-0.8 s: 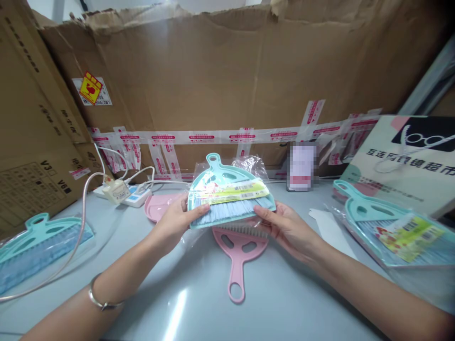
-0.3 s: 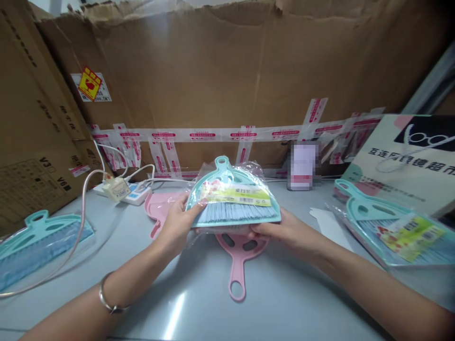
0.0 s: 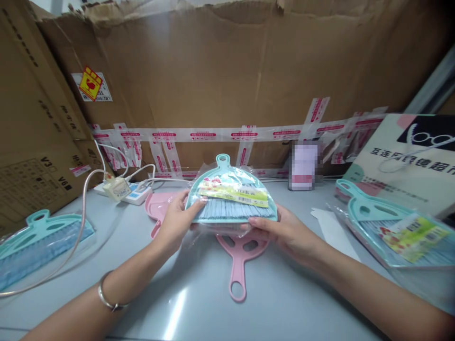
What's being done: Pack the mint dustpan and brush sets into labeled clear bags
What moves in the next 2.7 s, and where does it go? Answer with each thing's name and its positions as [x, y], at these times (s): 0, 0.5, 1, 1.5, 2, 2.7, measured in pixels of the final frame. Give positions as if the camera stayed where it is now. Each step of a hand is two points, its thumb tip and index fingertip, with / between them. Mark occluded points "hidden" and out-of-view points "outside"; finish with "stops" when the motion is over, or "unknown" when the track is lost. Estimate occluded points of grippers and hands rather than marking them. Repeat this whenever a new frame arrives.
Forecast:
bagged mint dustpan and brush set: [230, 195] [233, 188] [235, 181] [236, 194] [230, 192] [234, 194]
left hand: [209, 198]/[204, 193] [212, 201]/[208, 205] [208, 218]/[212, 200] [209, 206]/[211, 198] [204, 200]/[203, 190] [203, 201]/[207, 199]
right hand: [250, 216]/[243, 204] [252, 208]/[253, 210] [254, 208]/[252, 210] [245, 235]/[240, 220] [249, 245]/[255, 248] [243, 212]/[244, 200]

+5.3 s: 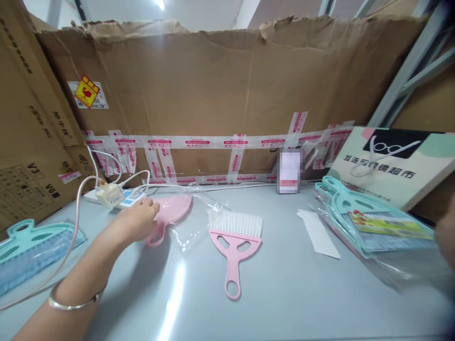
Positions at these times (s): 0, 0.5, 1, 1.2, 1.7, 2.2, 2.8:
pink dustpan: [169, 208] [166, 208] [175, 206] [171, 201] [200, 236] [225, 204] [205, 199]
empty clear plastic bag: [196, 218] [195, 218] [234, 202] [238, 201] hidden hidden hidden
left hand: [152, 220]/[158, 215] [158, 227]/[160, 229] [162, 218]/[171, 219] [150, 196]/[156, 198] [178, 200]/[182, 210] [201, 202]/[206, 196] [187, 192]/[183, 185]

